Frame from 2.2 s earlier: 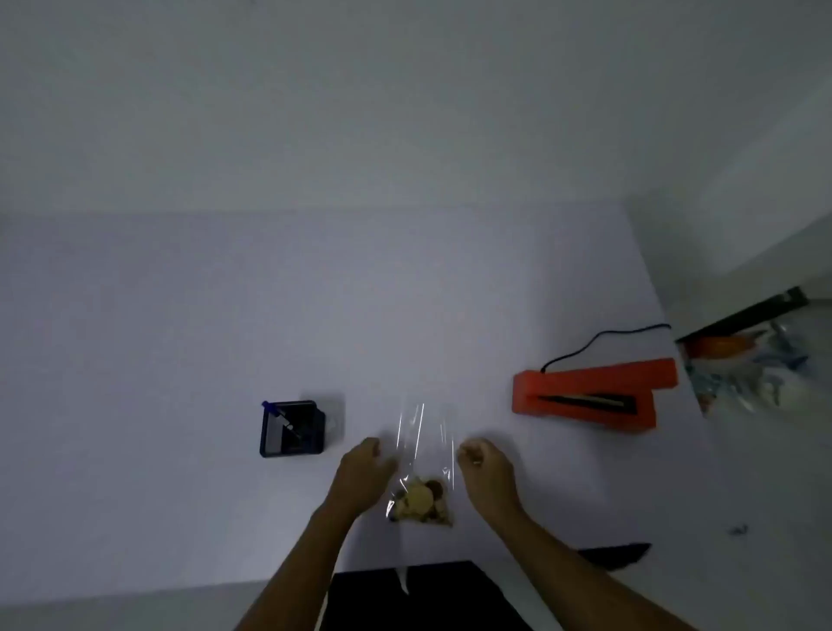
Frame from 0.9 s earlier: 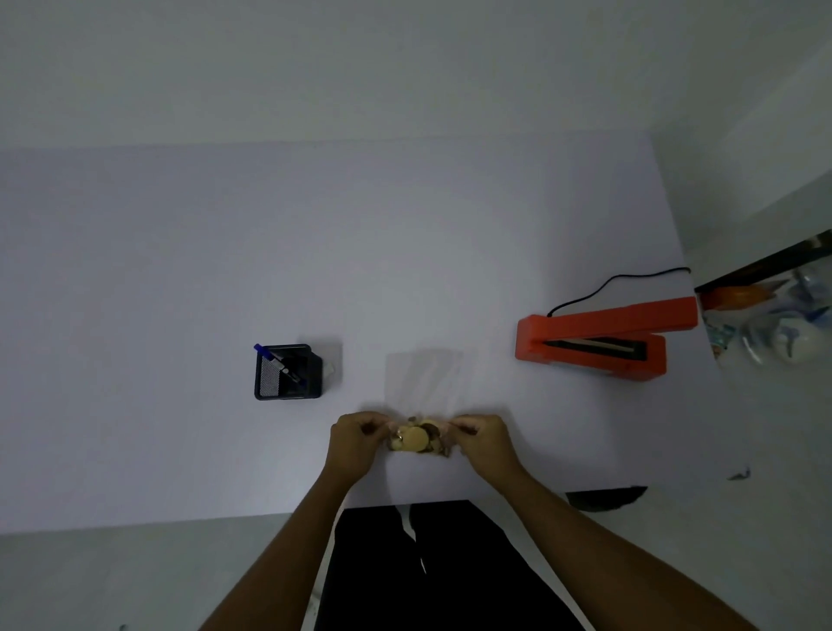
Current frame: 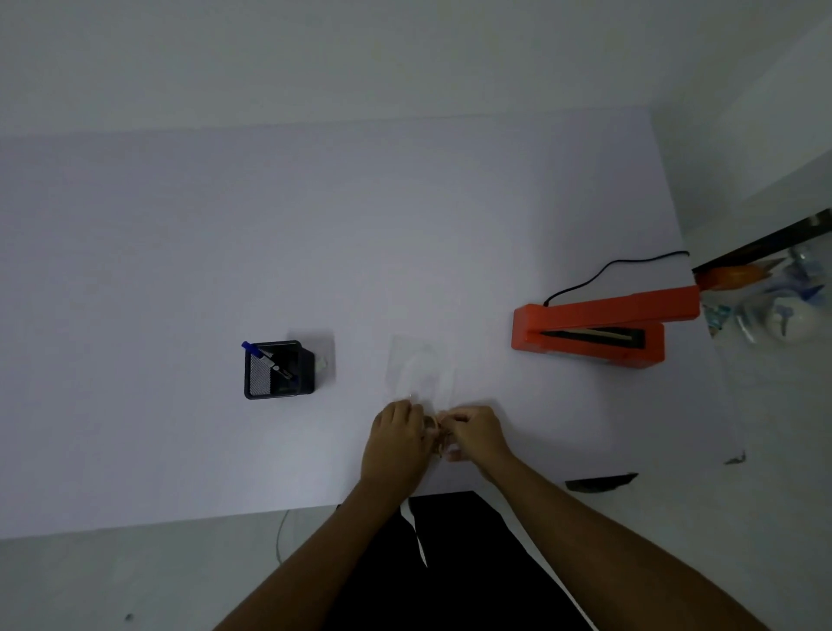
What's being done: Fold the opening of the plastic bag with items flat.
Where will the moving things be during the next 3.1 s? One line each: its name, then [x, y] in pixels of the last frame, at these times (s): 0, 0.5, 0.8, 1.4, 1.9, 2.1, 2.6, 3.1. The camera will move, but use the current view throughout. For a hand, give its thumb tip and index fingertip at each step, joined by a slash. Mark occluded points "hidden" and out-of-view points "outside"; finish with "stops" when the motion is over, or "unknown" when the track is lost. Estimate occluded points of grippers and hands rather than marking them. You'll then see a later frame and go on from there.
left hand: [429, 429]/[418, 426] [454, 455]/[425, 416] [465, 461]/[427, 407] [463, 473]/[434, 406] [459, 480]/[432, 407] [461, 477]/[435, 405] [467, 484]/[445, 406] [466, 484]/[446, 406]
right hand: [439, 417]/[436, 426] [481, 384]/[468, 392] [443, 373]/[427, 387] [448, 317]/[433, 323] [411, 359]/[397, 371] [415, 317]/[400, 331] [444, 350]/[424, 359] [450, 338]/[437, 350]

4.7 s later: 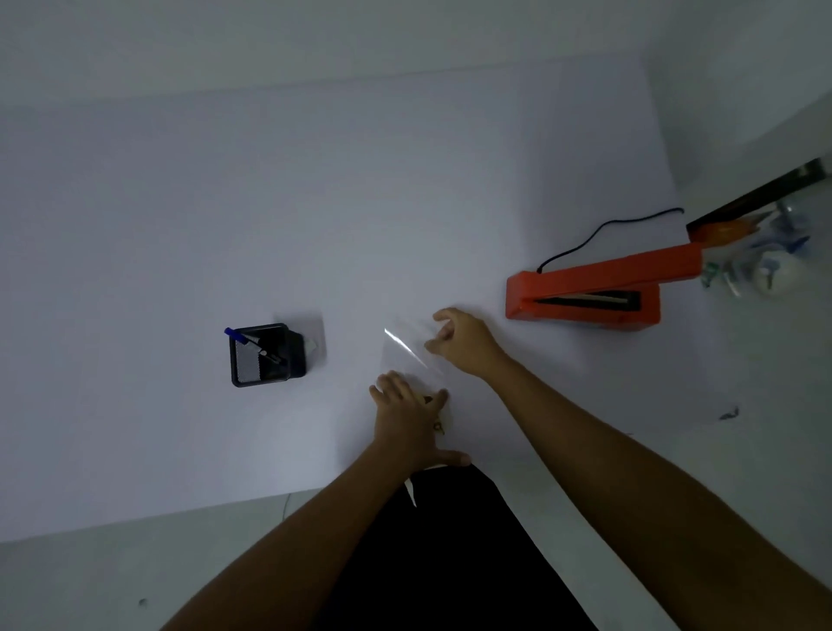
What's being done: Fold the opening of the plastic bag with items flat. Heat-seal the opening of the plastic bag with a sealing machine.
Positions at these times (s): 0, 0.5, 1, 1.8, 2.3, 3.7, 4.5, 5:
clear plastic bag of snacks: [419, 368] [421, 375] [457, 393] [612, 367] [606, 361] [598, 360] stops
orange heat sealer: [591, 291] [591, 291] [591, 291] [591, 291] [591, 291] [613, 296] [580, 299] [571, 299]
left hand: [469, 460]/[443, 382] [457, 472]/[441, 389] [475, 431]/[449, 381] [569, 345]/[577, 349] [565, 327]/[568, 335] [561, 328]/[569, 339] [562, 325]/[571, 339] [560, 325]/[564, 338]
right hand: [427, 346]/[433, 326] [436, 361]/[439, 360] [472, 368]/[474, 365] [634, 335]/[628, 335] [624, 334]/[618, 339] [704, 271]/[707, 267] [671, 291]/[672, 290] [663, 295]/[660, 297]

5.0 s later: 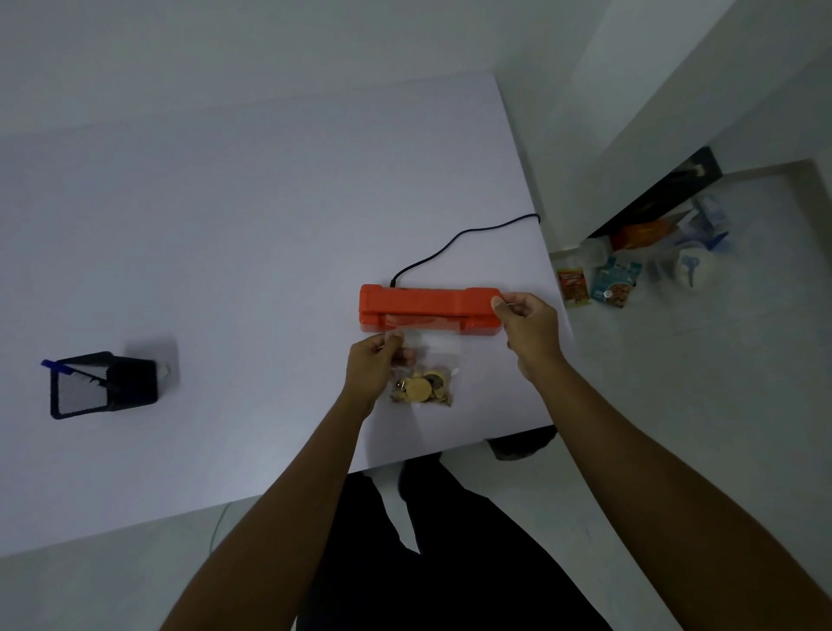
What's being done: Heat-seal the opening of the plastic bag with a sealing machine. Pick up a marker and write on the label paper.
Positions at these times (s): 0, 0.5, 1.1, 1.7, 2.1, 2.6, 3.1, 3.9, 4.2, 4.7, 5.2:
clear plastic bag of snacks: [424, 366] [423, 367] [423, 369] [420, 371] [410, 370] [275, 402] [188, 384] [112, 368] stops
blue marker: [77, 373] [77, 373] [77, 373] [77, 373] [77, 373] [77, 373] [77, 373] [77, 373] [74, 378] [64, 335] [76, 365]
left hand: [398, 335]/[408, 348] [399, 335]/[409, 350] [394, 338]/[405, 353] [393, 341]/[403, 353] [388, 353]/[401, 363] [258, 386]/[275, 397] [183, 363]/[200, 371] [17, 383]/[17, 382] [45, 397]/[58, 400] outside/[7, 411] outside/[22, 380]
right hand: [496, 299]/[499, 301] [495, 299]/[499, 302] [487, 281]/[493, 282] [468, 281]/[457, 282] [464, 346]/[462, 338] [321, 343]/[320, 354] [231, 361]/[240, 351] [102, 365]/[89, 364] [70, 393]/[59, 374] [58, 350]/[39, 313] [50, 336]/[29, 375]

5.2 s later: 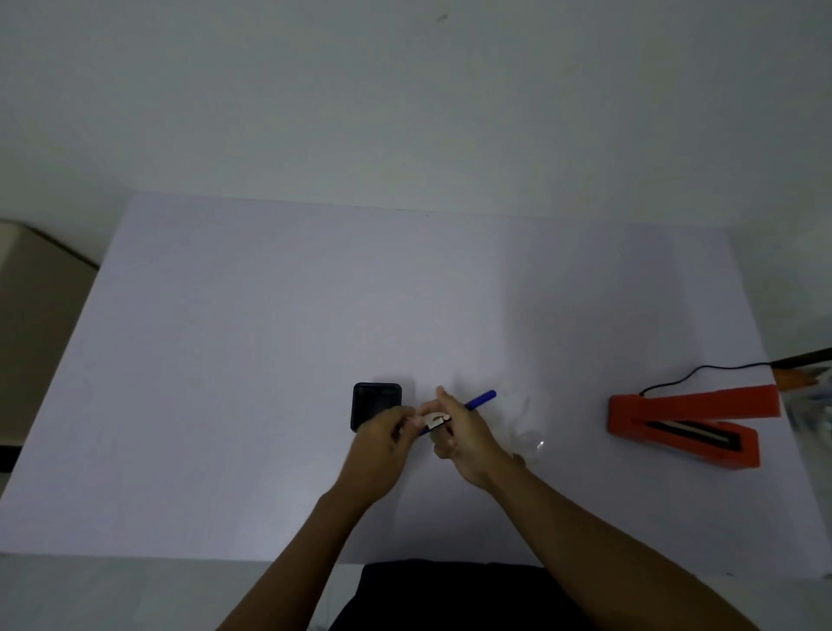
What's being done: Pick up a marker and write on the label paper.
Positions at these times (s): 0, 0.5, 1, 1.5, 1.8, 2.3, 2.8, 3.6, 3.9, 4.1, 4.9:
blue marker: [447, 416] [465, 416] [483, 407] [523, 379] [491, 411] [474, 415] [437, 432] [435, 431] [436, 430] stops
left hand: [418, 419]/[421, 421] [452, 427]/[443, 468] [474, 406]/[458, 443] [418, 434]/[415, 428] [418, 429]/[416, 425] [419, 428]/[418, 437] [415, 459]/[417, 464] [416, 448]/[418, 459] [416, 446]/[418, 458] [418, 448]/[419, 460] [419, 441]/[421, 456]
right hand: [438, 389]/[422, 417] [450, 405]/[453, 425] [467, 397]/[476, 410] [513, 359]/[512, 381] [484, 390]/[469, 415] [450, 402]/[445, 421] [422, 414]/[426, 439] [423, 418]/[427, 435] [425, 417]/[429, 434] [426, 418]/[429, 437] [426, 417]/[434, 438]

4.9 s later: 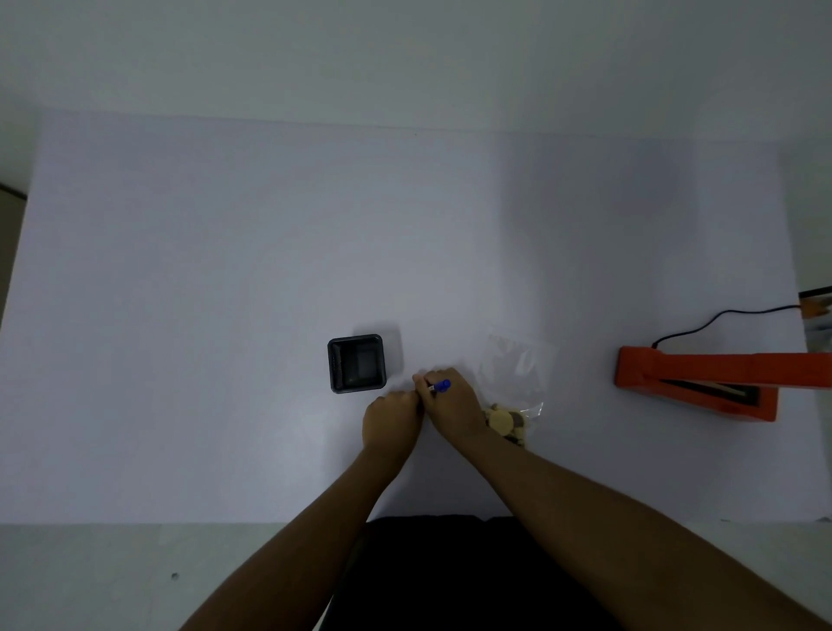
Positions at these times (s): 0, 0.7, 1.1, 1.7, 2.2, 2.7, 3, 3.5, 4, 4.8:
blue marker: [434, 386] [435, 388] [437, 389] [436, 392] [437, 392] [438, 393] [435, 392] [436, 394] [434, 398] [448, 397]
left hand: [409, 402]/[411, 417] [409, 401]/[411, 414] [411, 400]/[414, 414] [408, 402]/[412, 415] [408, 402]/[412, 416] [411, 400]/[414, 415] [409, 402]/[413, 416] [409, 402]/[413, 415] [409, 402]/[414, 415] [424, 402]/[419, 396]

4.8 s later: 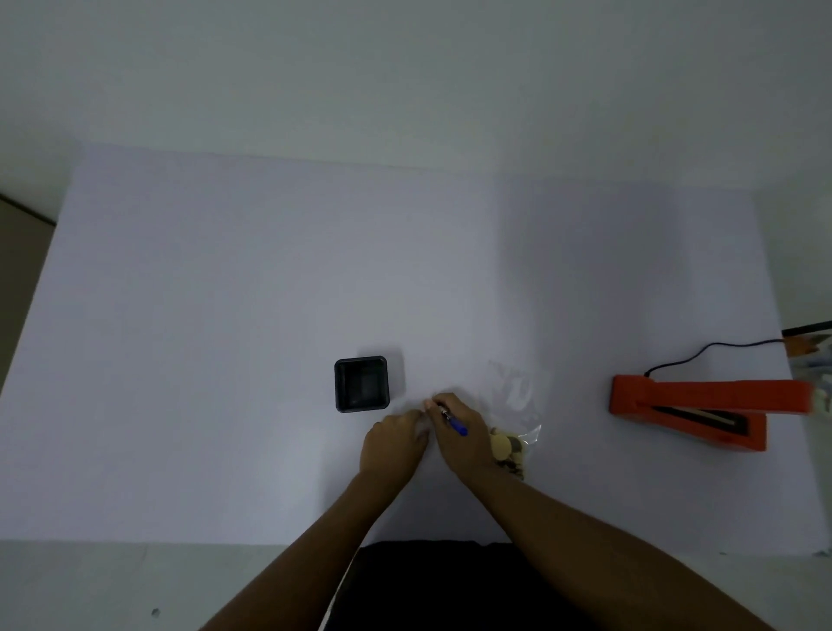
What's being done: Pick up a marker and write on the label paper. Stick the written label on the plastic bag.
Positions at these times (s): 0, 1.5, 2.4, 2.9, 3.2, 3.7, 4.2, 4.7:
blue marker: [449, 418] [535, 356] [436, 323] [334, 371] [350, 388] [350, 340] [331, 241] [333, 244]
black mesh pen holder: [361, 384] [361, 384] [361, 384] [361, 384] [361, 384] [356, 347] [344, 250] [341, 255]
left hand: [426, 422]/[420, 417] [470, 408]/[481, 438] [371, 317]/[390, 372] [304, 348]/[317, 372] [330, 368]/[335, 392] [339, 344]/[338, 335] [325, 248]/[331, 250] [354, 299]/[348, 284]
right hand: [430, 402]/[429, 411] [498, 330]/[473, 385] [493, 275]/[467, 329] [405, 371]/[398, 379] [395, 388]/[392, 385] [388, 352]/[376, 352] [367, 267]/[354, 254] [416, 314]/[405, 305]

